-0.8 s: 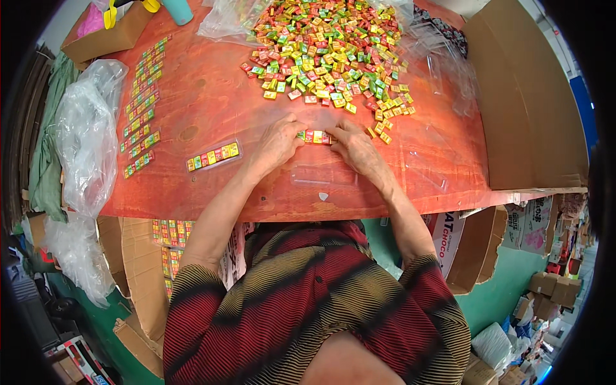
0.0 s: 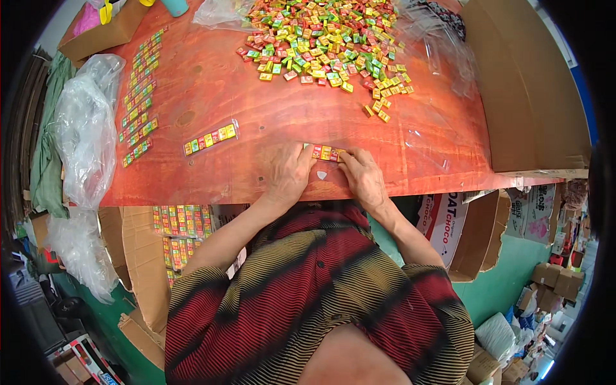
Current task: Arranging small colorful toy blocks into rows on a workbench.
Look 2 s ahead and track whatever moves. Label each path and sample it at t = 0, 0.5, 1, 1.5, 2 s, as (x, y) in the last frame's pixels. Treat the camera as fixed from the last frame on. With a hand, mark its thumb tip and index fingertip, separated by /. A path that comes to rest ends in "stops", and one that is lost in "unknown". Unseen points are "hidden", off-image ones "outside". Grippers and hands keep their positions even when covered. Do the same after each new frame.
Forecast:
row of colorful toy blocks: (324, 153) (320, 146) (254, 168) (214, 155) (209, 155)
clear plastic tray: (324, 155) (321, 147) (253, 168) (213, 156) (210, 156)
clear plastic tray: (426, 150) (426, 150) (426, 150) (420, 148) (388, 160)
left hand: (315, 168)/(313, 147) (322, 174)/(312, 135) (298, 179)/(285, 146) (231, 153)/(218, 129) (340, 193)/(347, 172)
right hand: (343, 172)/(343, 154) (337, 188)/(343, 157) (298, 183)/(285, 173) (423, 147)/(437, 130) (386, 167)/(399, 152)

